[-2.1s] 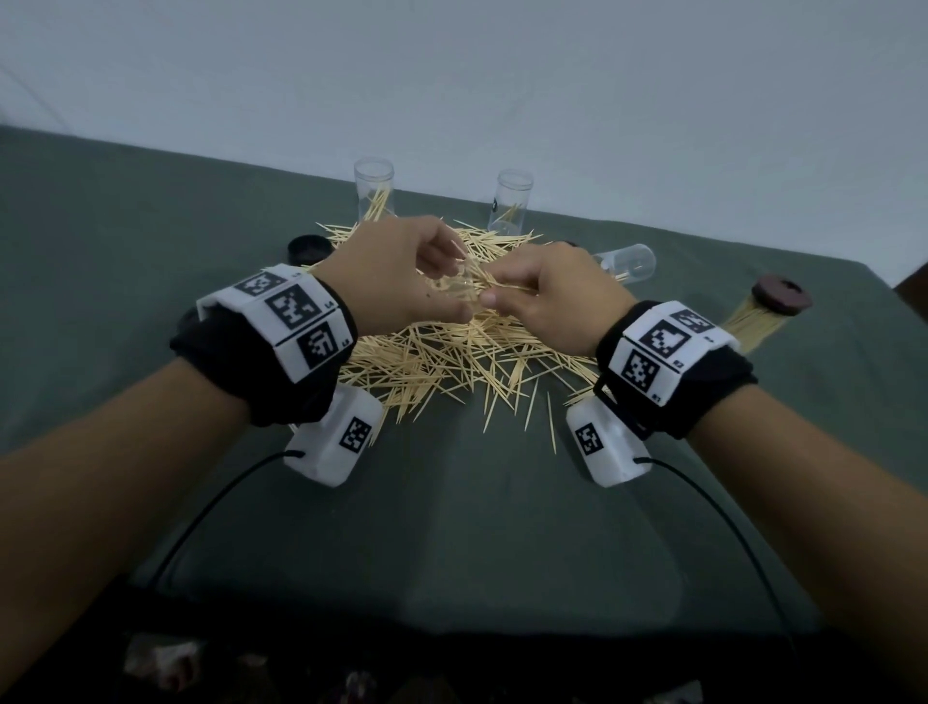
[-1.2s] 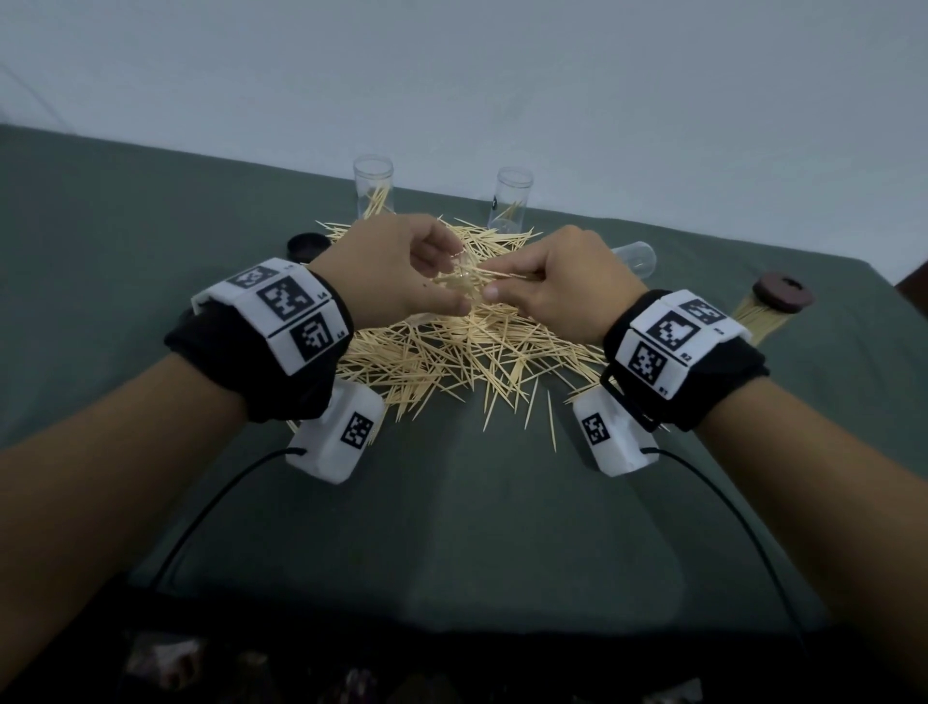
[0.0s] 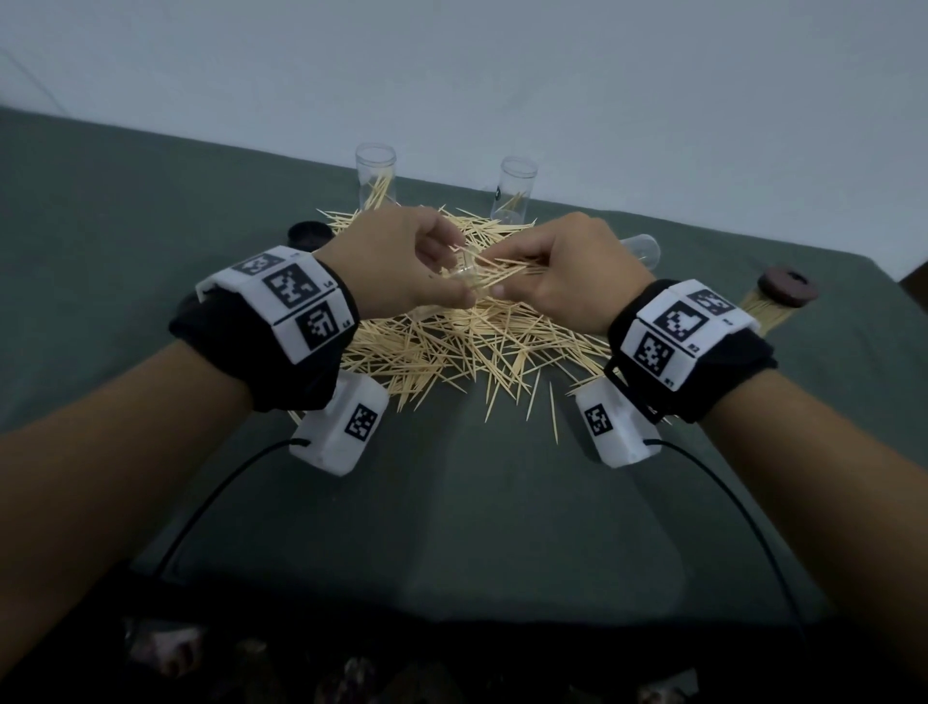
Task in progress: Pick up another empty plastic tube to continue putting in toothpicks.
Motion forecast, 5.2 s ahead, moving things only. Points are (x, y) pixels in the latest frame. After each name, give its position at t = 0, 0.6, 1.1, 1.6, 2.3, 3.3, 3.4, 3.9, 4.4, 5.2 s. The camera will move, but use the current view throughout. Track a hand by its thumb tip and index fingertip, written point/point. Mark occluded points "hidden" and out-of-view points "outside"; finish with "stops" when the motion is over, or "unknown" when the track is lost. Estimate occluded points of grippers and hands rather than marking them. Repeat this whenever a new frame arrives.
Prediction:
clear plastic tube: (451, 271) (449, 272) (456, 278) (457, 275) (456, 270) (427, 251) (430, 252) (439, 257) (430, 253) (429, 247)
left hand: (483, 298)/(466, 244) (481, 293)/(464, 243) (487, 308)/(473, 252) (488, 302)/(475, 250) (484, 291)/(469, 241) (453, 270)/(434, 225) (455, 271)/(439, 224) (461, 275)/(445, 229) (454, 271)/(438, 224) (451, 269)/(435, 220)
right hand: (486, 285)/(475, 250) (489, 274)/(477, 255) (487, 274)/(480, 251) (491, 273)/(480, 259) (503, 259)/(487, 246) (476, 335)/(464, 292) (494, 332)/(474, 296) (534, 358)/(519, 294) (477, 333)/(470, 288) (488, 310)/(469, 278)

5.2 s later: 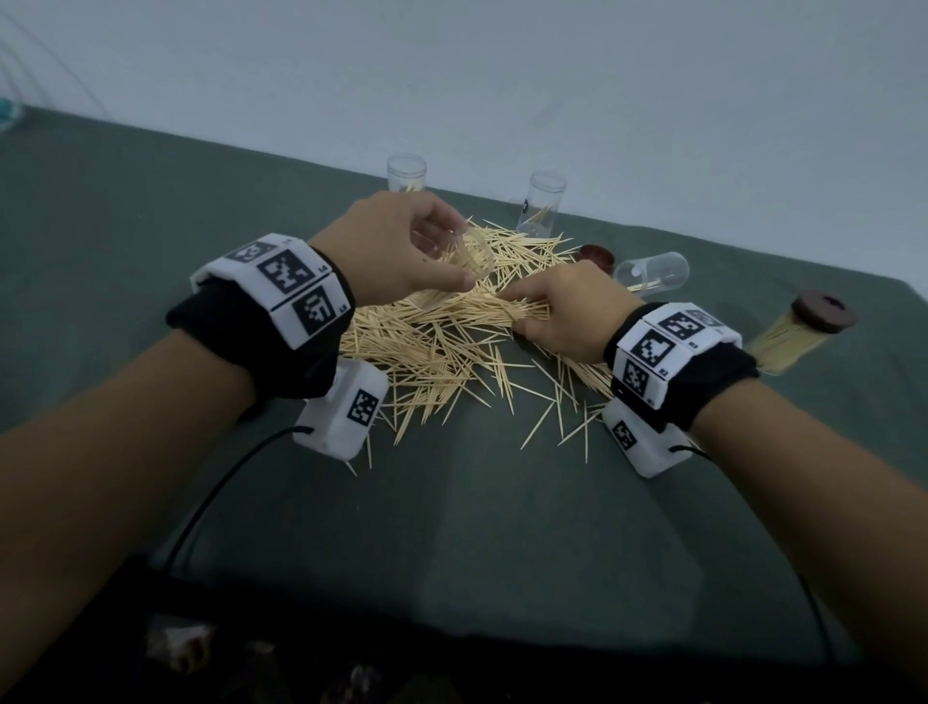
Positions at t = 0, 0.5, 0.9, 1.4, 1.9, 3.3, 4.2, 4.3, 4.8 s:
clear plastic tube: (460, 260) (452, 263) (454, 262) (451, 261) (452, 258) (477, 284) stops
small bunch of toothpicks: hidden hidden hidden hidden (524, 303) (504, 282) (506, 283) (504, 285) (493, 276)
left hand: (481, 283)/(466, 233) (474, 282)/(464, 235) (473, 282)/(463, 234) (471, 280)/(462, 231) (469, 280)/(460, 228) (506, 312)/(505, 261) (509, 310)/(502, 261) (511, 312)/(504, 264) (511, 305)/(499, 257)
right hand: (514, 323)/(496, 290) (542, 311)/(538, 286) (501, 355)/(509, 306) (491, 330)/(484, 297) (535, 314)/(526, 304) (516, 290)/(499, 291) (506, 289)/(500, 270) (505, 288)/(496, 272) (507, 276)/(497, 272)

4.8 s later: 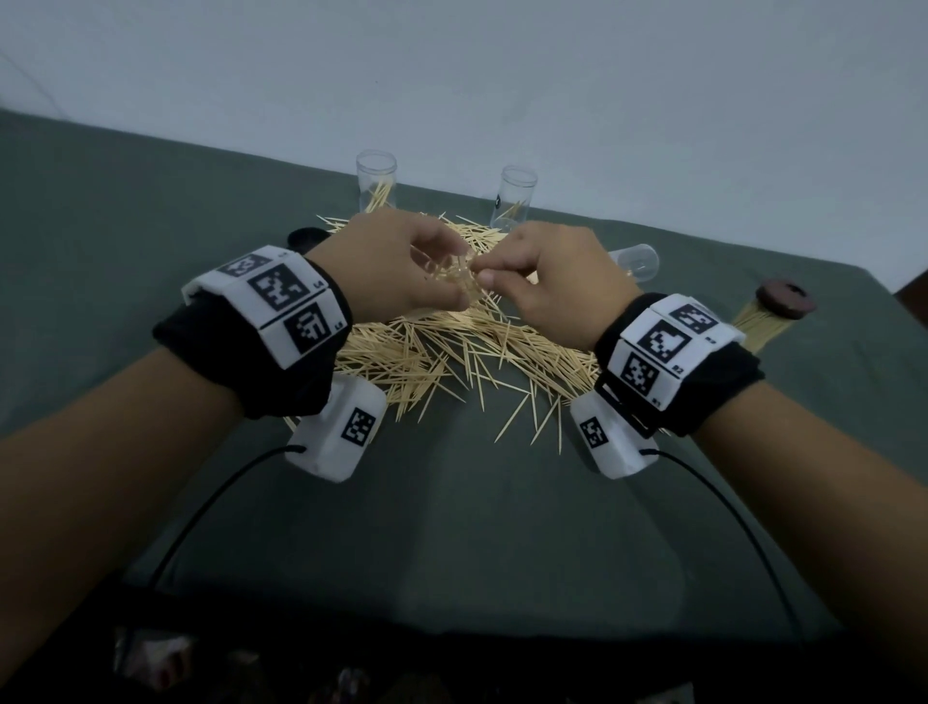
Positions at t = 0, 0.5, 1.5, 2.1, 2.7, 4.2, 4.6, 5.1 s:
left hand: (480, 299)/(468, 252) (485, 307)/(477, 260) (484, 313)/(476, 266) (484, 317)/(478, 266) (482, 312)/(476, 262) (473, 304)/(467, 258) (466, 298)/(461, 254) (461, 293)/(452, 246)
right hand: (477, 270)/(467, 267) (480, 277)/(477, 266) (541, 363)/(522, 304) (535, 401)/(529, 395) (591, 378)/(581, 330) (513, 351)/(498, 306) (502, 340)/(486, 301) (509, 320)/(494, 297)

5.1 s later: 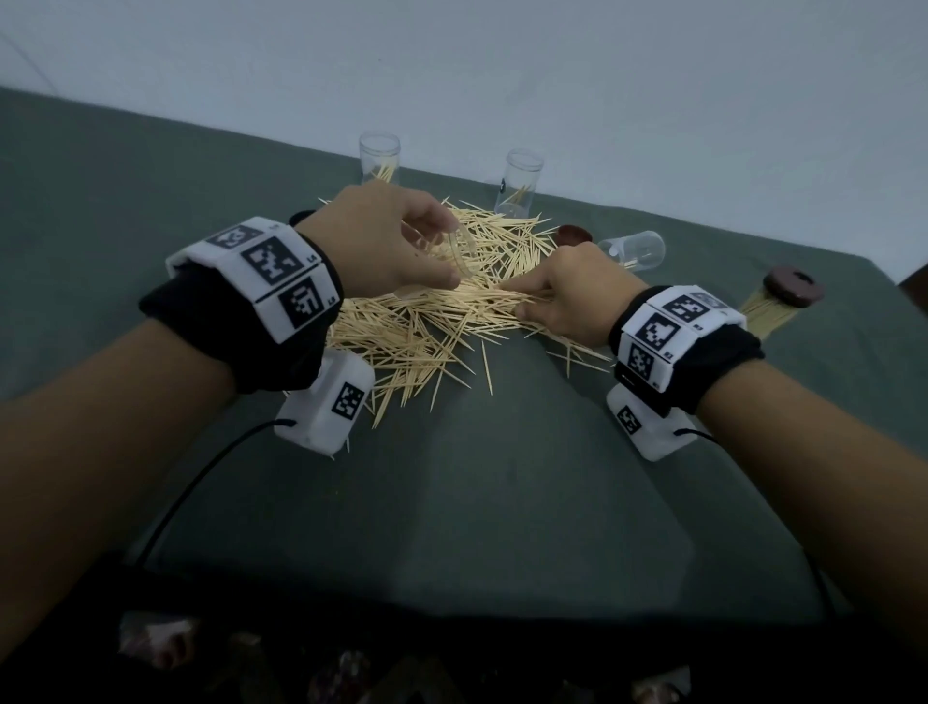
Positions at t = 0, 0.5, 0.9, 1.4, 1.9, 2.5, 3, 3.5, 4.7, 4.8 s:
clear plastic tube: (442, 254) (422, 248) (420, 248) (447, 269) (449, 262) (454, 266) stops
small bunch of toothpicks: (503, 296) (531, 259) (524, 246) (498, 255) (489, 254) (481, 262) (488, 266) (498, 266) (485, 262) (487, 267)
left hand: (468, 276)/(458, 230) (446, 271)/(443, 217) (439, 276)/(440, 216) (470, 296)/(471, 238) (481, 291)/(476, 234) (486, 291)/(477, 244) stops
right hand: (515, 306)/(499, 282) (539, 267)/(524, 246) (533, 257)/(513, 236) (511, 267)/(491, 245) (498, 263)/(477, 237) (486, 271)/(464, 247) (487, 280)/(468, 256) (486, 280)/(473, 252) (488, 263)/(476, 245) (488, 263)/(475, 242)

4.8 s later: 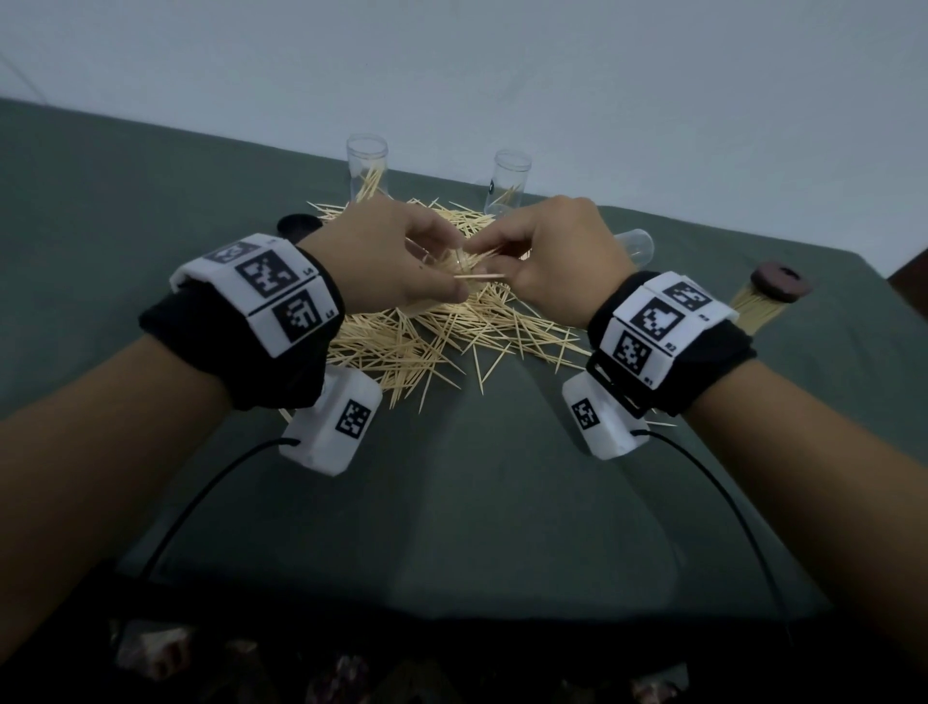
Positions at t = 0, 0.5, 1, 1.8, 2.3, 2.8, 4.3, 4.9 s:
clear plastic tube: (444, 269) (443, 264) (451, 264) (447, 237) (447, 239) (460, 246) (409, 211) (404, 210)
left hand: (479, 292)/(469, 247) (476, 285)/(466, 241) (480, 289)/(475, 239) (475, 275)/(468, 214) (474, 269)/(469, 207) (487, 287)/(492, 223) (427, 241)/(411, 184) (425, 244)/(408, 188)
right hand: (474, 262)/(461, 242) (475, 252)/(458, 243) (479, 244)/(479, 236) (517, 245)/(462, 242) (515, 255)/(463, 217) (510, 291)/(459, 264) (433, 323)/(432, 266) (442, 318)/(433, 268)

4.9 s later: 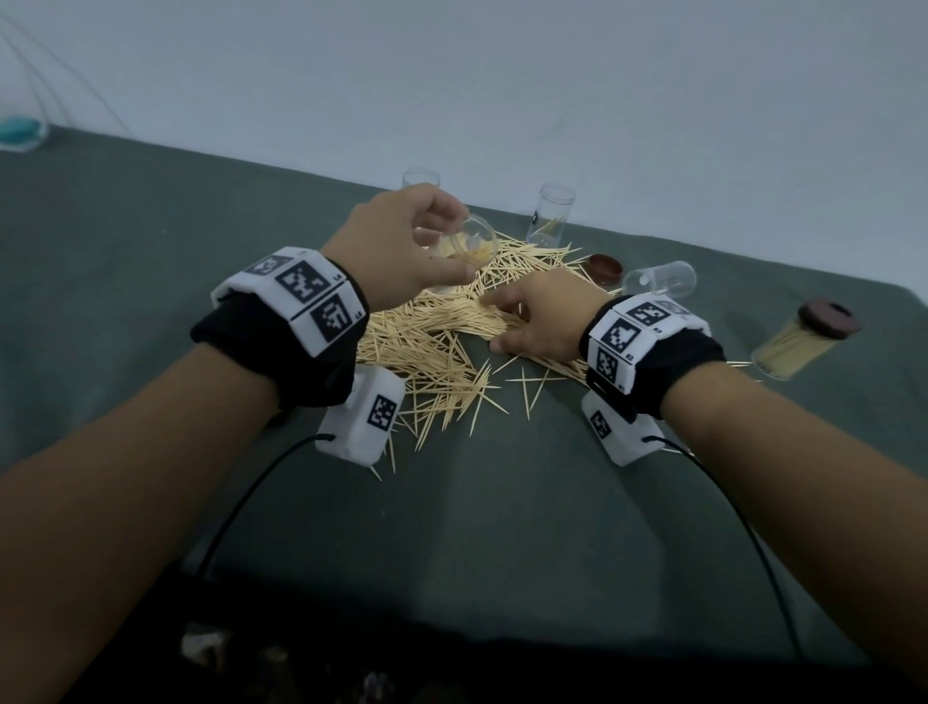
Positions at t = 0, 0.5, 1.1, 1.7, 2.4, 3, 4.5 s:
clear plastic tube: (463, 244) (464, 242) (462, 251) (451, 268) (478, 283) (488, 289) (486, 284)
small bunch of toothpicks: hidden hidden (508, 303) (562, 276) (537, 288) (525, 288) (516, 286)
left hand: (482, 276)/(466, 223) (483, 272)/(467, 220) (479, 276)/(465, 229) (468, 287)/(464, 242) (506, 307)/(503, 257) (514, 317)/(508, 265) (516, 309)/(498, 262)
right hand: (490, 345)/(481, 296) (495, 330)/(484, 300) (511, 313)/(505, 284) (563, 289)/(555, 271) (535, 300)/(522, 282) (521, 303)/(505, 289) (532, 288)/(519, 272)

